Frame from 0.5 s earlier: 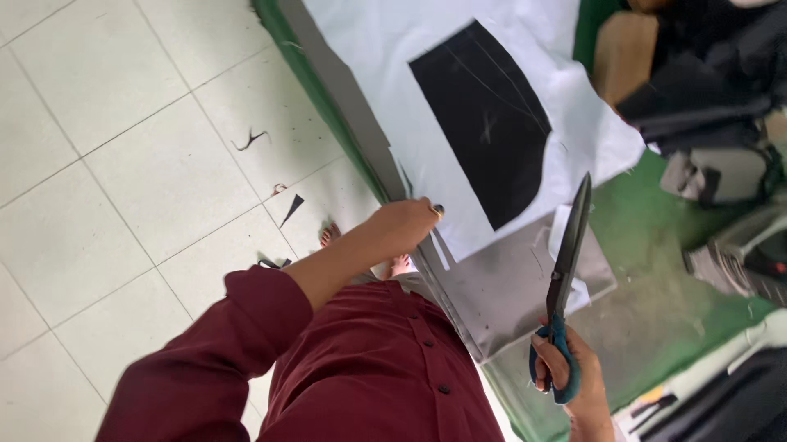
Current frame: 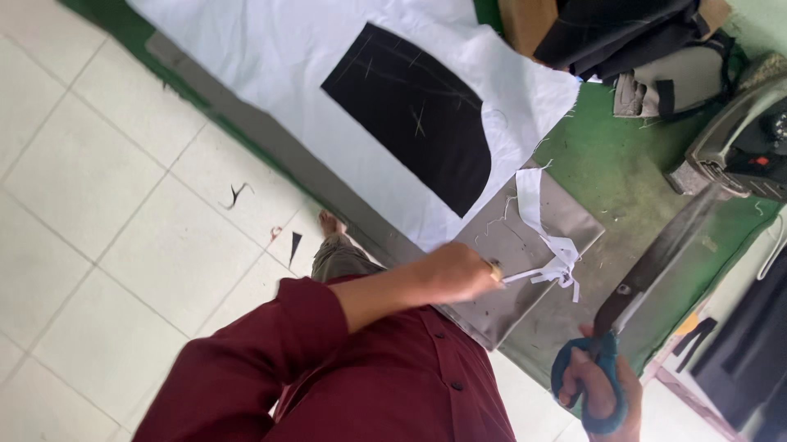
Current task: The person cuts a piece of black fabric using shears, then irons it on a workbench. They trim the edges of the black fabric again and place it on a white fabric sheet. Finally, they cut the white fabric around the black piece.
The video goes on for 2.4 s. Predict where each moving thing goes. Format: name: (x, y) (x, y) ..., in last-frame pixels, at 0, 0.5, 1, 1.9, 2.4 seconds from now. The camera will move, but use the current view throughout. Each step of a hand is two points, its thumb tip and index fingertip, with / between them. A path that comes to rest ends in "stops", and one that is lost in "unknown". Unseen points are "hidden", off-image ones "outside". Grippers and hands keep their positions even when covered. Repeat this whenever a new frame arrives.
large shears with teal handles: (622, 298) (409, 250) (276, 239) (403, 275) (523, 254)
left hand: (494, 281)/(495, 284) (310, 74)/(324, 45) (265, 82)/(279, 65) (276, 113)/(279, 114) (290, 118)/(290, 114)
right hand: (572, 352)/(572, 330) (368, 285)/(376, 279) (237, 290)/(246, 301) (338, 274)/(344, 295) (456, 289)/(491, 277)

